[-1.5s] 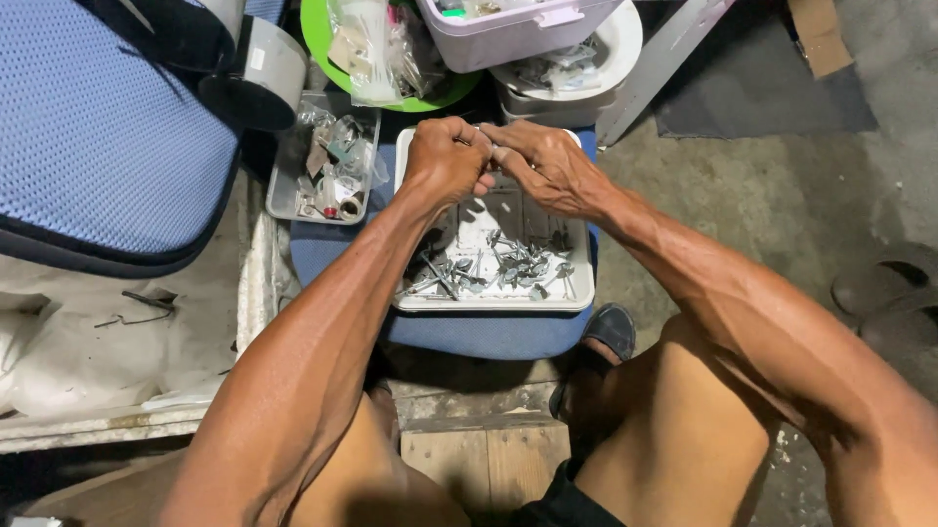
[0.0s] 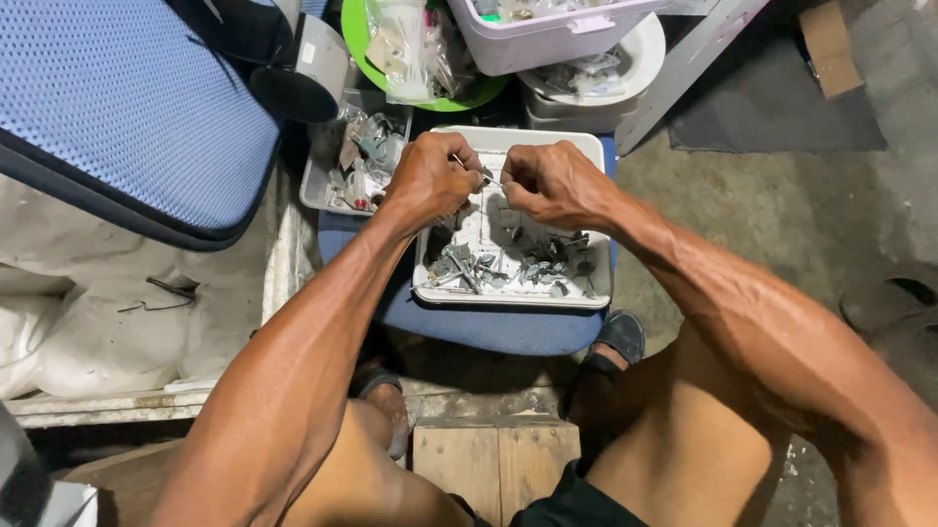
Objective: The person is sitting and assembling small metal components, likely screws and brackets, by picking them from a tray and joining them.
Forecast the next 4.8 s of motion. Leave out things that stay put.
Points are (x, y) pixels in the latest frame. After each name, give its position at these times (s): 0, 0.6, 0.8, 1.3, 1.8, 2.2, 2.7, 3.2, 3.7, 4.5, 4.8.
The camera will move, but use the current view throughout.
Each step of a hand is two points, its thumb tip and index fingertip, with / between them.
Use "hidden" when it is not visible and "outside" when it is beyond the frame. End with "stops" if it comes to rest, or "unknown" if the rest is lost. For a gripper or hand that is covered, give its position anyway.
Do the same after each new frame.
small round gray metal piece: (487, 177) (504, 167) (503, 158) (478, 154) stops
small square gray metal piece: hidden hidden hidden hidden hidden hidden (556, 184) (567, 171) (577, 159) stops
left hand: (471, 182)/(479, 173) (497, 173)/(507, 170) (493, 158)/(500, 152) (500, 221)/(499, 223) (516, 260)/(511, 263) (526, 213)/(519, 203) (543, 198)/(537, 181) (521, 176)/(506, 170) (514, 151)/(501, 139) (546, 191)/(549, 194) (534, 188)/(535, 191)
right hand: (511, 192)/(517, 194) (504, 168)/(511, 180) (514, 171)/(514, 143) (566, 217)/(581, 224) (577, 246)/(565, 240) (575, 226)/(586, 228) (566, 195)/(567, 186) (562, 183)/(563, 168) (554, 240)/(554, 234) (557, 191)/(565, 179) (567, 183)/(560, 172)

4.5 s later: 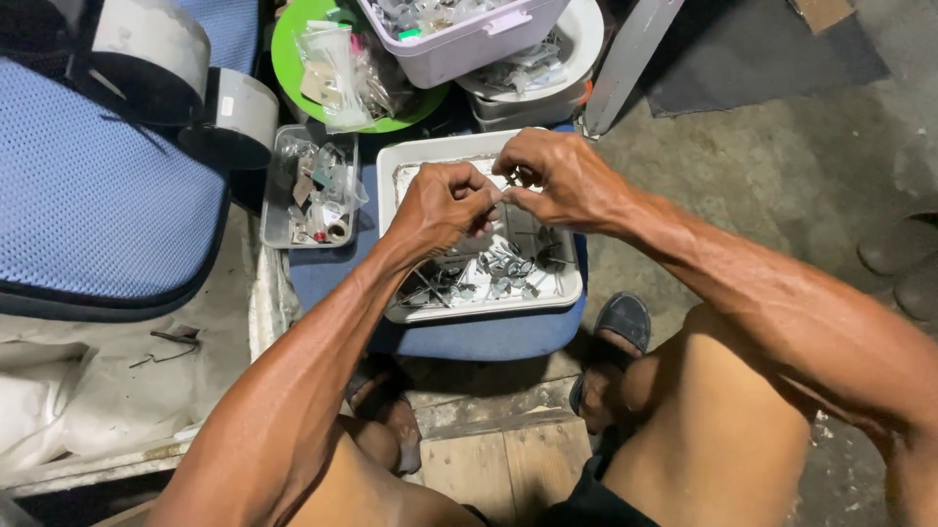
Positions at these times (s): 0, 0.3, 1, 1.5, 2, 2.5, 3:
metal pin with flat head: (501, 193) (501, 190) (492, 179) (522, 158) hidden hidden hidden
left hand: (491, 197)/(496, 199) (479, 197)/(481, 200) (489, 180)/(485, 171) (484, 210)/(482, 204) (439, 196)/(440, 200) (455, 234)/(465, 236) (486, 202)/(479, 194)
right hand: (506, 195)/(510, 181) (508, 188)/(499, 178) (483, 190)/(490, 175) (523, 166)/(521, 156) (568, 233)/(557, 226) (555, 224)/(546, 232) (533, 194)/(546, 202)

